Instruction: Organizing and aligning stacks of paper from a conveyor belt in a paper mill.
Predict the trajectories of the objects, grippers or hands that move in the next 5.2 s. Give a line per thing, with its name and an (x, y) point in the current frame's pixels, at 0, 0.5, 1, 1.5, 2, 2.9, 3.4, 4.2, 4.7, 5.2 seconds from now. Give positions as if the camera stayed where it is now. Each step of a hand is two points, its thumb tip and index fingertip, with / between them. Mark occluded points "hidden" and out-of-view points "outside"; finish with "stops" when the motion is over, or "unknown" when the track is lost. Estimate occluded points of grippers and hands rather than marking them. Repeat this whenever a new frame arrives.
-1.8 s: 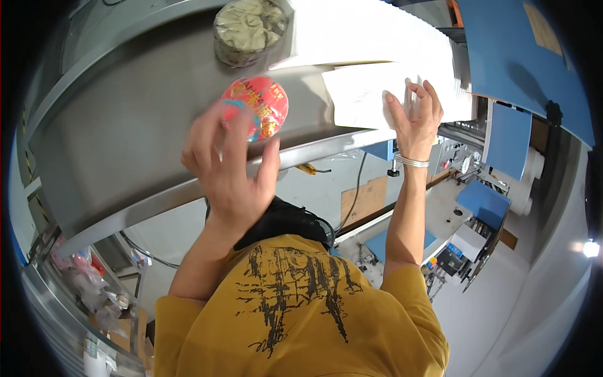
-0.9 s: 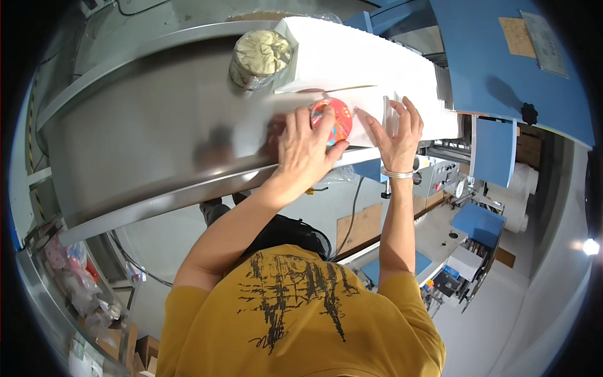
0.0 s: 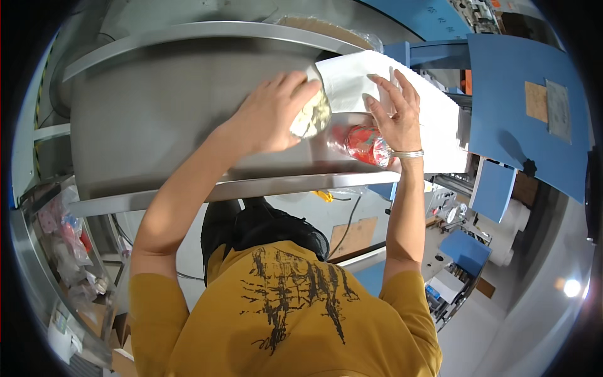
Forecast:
clear tub with pale yellow filling: (307, 113) (297, 139) (297, 139) (297, 139) (297, 139) (297, 139) (298, 132) (296, 88) (314, 66) (317, 65)
long stack of white folded paper: (386, 87) (383, 90) (394, 92) (392, 92) (391, 92) (390, 89) (386, 90) (394, 90) (401, 91) (407, 95)
left hand: (296, 133)/(316, 87) (336, 110)/(336, 92) (341, 100)/(343, 92) (330, 78)/(329, 80) (328, 81)/(342, 76) (317, 95)/(347, 49) (301, 143)/(292, 103) (309, 112)/(284, 61) (325, 89)/(304, 39) (324, 87)/(310, 35)
right hand: (368, 102)/(374, 80) (373, 99)/(372, 83) (373, 99)/(372, 83) (373, 97)/(374, 87) (369, 95)/(372, 85) (351, 113)/(358, 95) (352, 113)/(359, 96) (348, 110)/(355, 93) (358, 125)/(367, 105) (365, 116)/(378, 107)

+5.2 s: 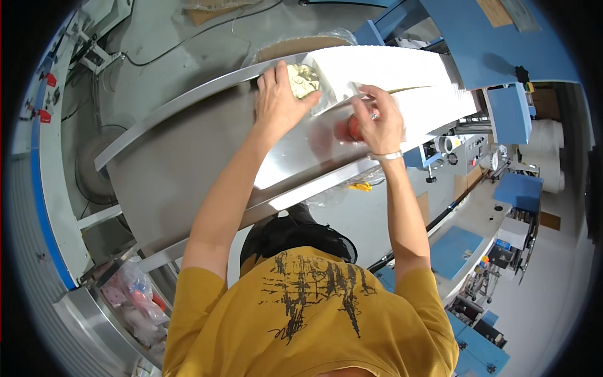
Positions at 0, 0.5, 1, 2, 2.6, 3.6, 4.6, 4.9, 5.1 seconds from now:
clear tub with pale yellow filling: (300, 82) (292, 112) (292, 112) (292, 112) (289, 115) (292, 104) (291, 90) stops
long stack of white folded paper: (379, 70) (368, 70) (370, 69) (366, 70) (365, 72) (369, 72) (365, 69) stops
left hand: (315, 96)/(282, 61) (293, 73)/(292, 55) (298, 77)/(294, 70) (295, 65)/(295, 63) (296, 131)/(284, 95) (301, 125)/(296, 80) (296, 104)/(293, 66) (295, 94)/(292, 61) (326, 128)/(336, 110)
right hand: (356, 104)/(362, 92) (333, 92)/(329, 76) (330, 96)/(328, 78) (333, 89)/(335, 83) (334, 89)/(336, 84) (329, 108)/(334, 102) (310, 143)/(308, 133) (339, 146)/(340, 142) (369, 151)/(370, 147)

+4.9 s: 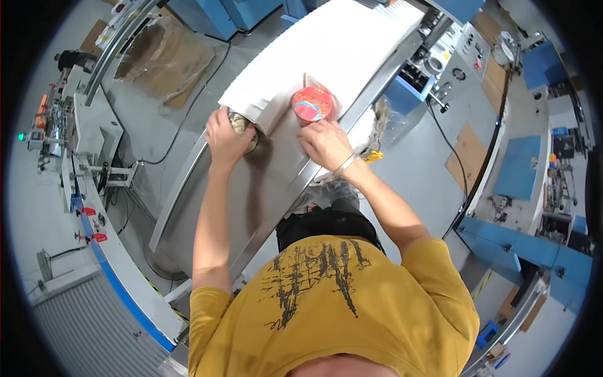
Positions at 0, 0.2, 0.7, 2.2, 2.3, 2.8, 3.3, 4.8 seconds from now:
red-lidded round tub: (312, 105) (312, 105) (296, 127) (322, 114) (319, 116) (311, 125) stops
clear tub with pale yellow filling: (239, 129) (233, 135) (233, 135) (233, 135) (233, 135) (243, 142) (266, 164) (266, 164)
left hand: (248, 126)/(226, 108) (281, 137)/(273, 120) (311, 144)/(287, 114) (335, 134)/(306, 107) (330, 134)/(301, 108) (240, 118)/(233, 121) (241, 129)/(242, 128) (249, 97)/(243, 107)
right hand: (305, 142)/(303, 138) (333, 128)/(332, 124) (354, 108)/(352, 97) (355, 118)/(347, 107) (353, 124)/(345, 113) (355, 122)/(353, 117) (348, 57)/(345, 55) (333, 14)/(337, 16)

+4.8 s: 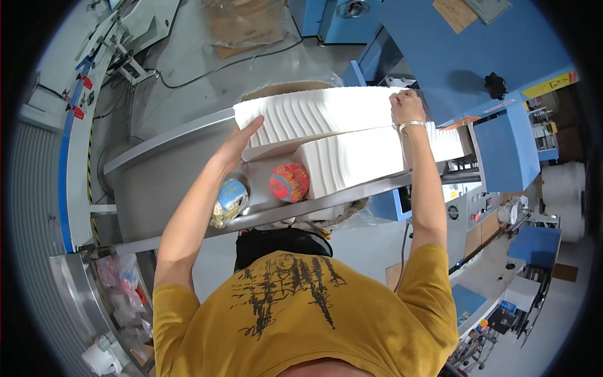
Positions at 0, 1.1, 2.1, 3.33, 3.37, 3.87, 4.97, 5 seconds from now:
clear tub with pale yellow filling: (229, 199) (229, 199) (229, 199) (249, 140) (254, 137) (327, 120) hidden hidden
long stack of white folded paper: (316, 113) (196, 146) (155, 199) (198, 194) (197, 192) (203, 191) (151, 207) (152, 206)
left hand: (260, 118)/(253, 116) (150, 157)/(158, 152) (124, 199)/(129, 189) (152, 207)/(149, 195) (153, 206)/(150, 195) (149, 208)/(147, 199) (111, 200)/(121, 195) (107, 201)/(120, 197)
right hand: (391, 96)/(393, 99) (243, 116)/(271, 115) (181, 197)/(228, 172) (248, 144)/(276, 122) (252, 134)/(281, 112) (320, 115)/(339, 96) (195, 177)/(225, 174) (192, 177)/(226, 169)

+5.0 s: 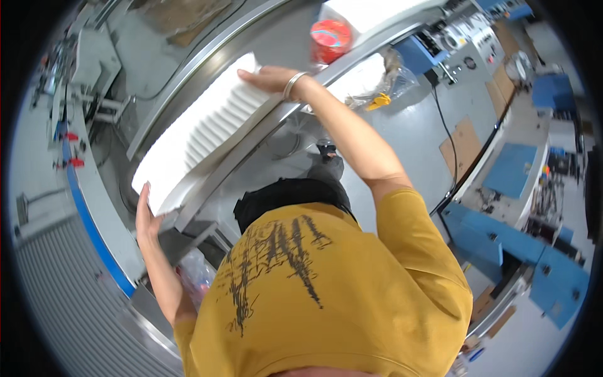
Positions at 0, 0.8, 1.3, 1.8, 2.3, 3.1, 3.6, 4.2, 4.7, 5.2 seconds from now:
long stack of white folded paper: (200, 132) (205, 117) (180, 128) (153, 312) (172, 334) (172, 337) stops
small white paper bundle: hidden hidden hidden hidden hidden hidden hidden (109, 336) (106, 334) (130, 312)
left hand: (144, 184)/(156, 179) (165, 162)/(171, 161) (171, 160)/(163, 155) (168, 329)/(166, 323) (187, 354)/(199, 351) (173, 327)/(175, 326) (155, 312)/(157, 313) (146, 310)/(140, 314) (148, 313)/(140, 313) (153, 321)/(148, 321)
right hand: (236, 79)/(261, 74) (231, 101)/(251, 62) (231, 78)/(227, 56) (132, 274)/(126, 260) (150, 321)/(145, 312) (135, 310)/(143, 302) (140, 302)/(142, 303) (141, 300)/(140, 307) (142, 300)/(143, 308) (158, 312)/(157, 318)

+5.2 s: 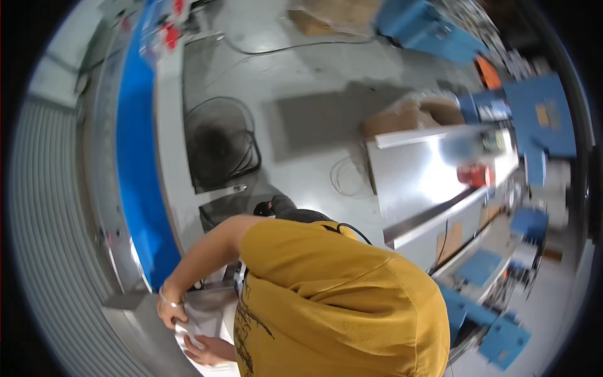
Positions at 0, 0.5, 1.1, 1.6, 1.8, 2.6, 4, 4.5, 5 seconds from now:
small white paper bundle: (185, 332) (184, 333) (137, 224) (108, 324) (108, 324) (108, 324) hidden hidden hidden
small white paper bundle: hidden hidden hidden outside (173, 346) (76, 123) (76, 123) (76, 123) hidden
small white paper bundle: hidden hidden hidden hidden hidden outside (85, 246) stops
small white paper bundle: hidden hidden hidden hidden hidden hidden (198, 340) (162, 275) (127, 247)
left hand: (193, 338)/(183, 336) (196, 338)/(187, 340) (207, 334)/(194, 341) (210, 331)/(195, 333) (207, 335)/(196, 342) (211, 342)/(198, 348) (216, 345)/(204, 347) (218, 353)/(205, 357) (219, 349)/(208, 351)
right hand: (187, 321)/(178, 328) (195, 324)/(181, 326) (138, 185)/(137, 164) (195, 310)/(181, 320) (162, 288)/(165, 280) (189, 307)/(180, 306) (184, 304)/(166, 308) (148, 257)/(152, 241) (204, 324)/(188, 329)

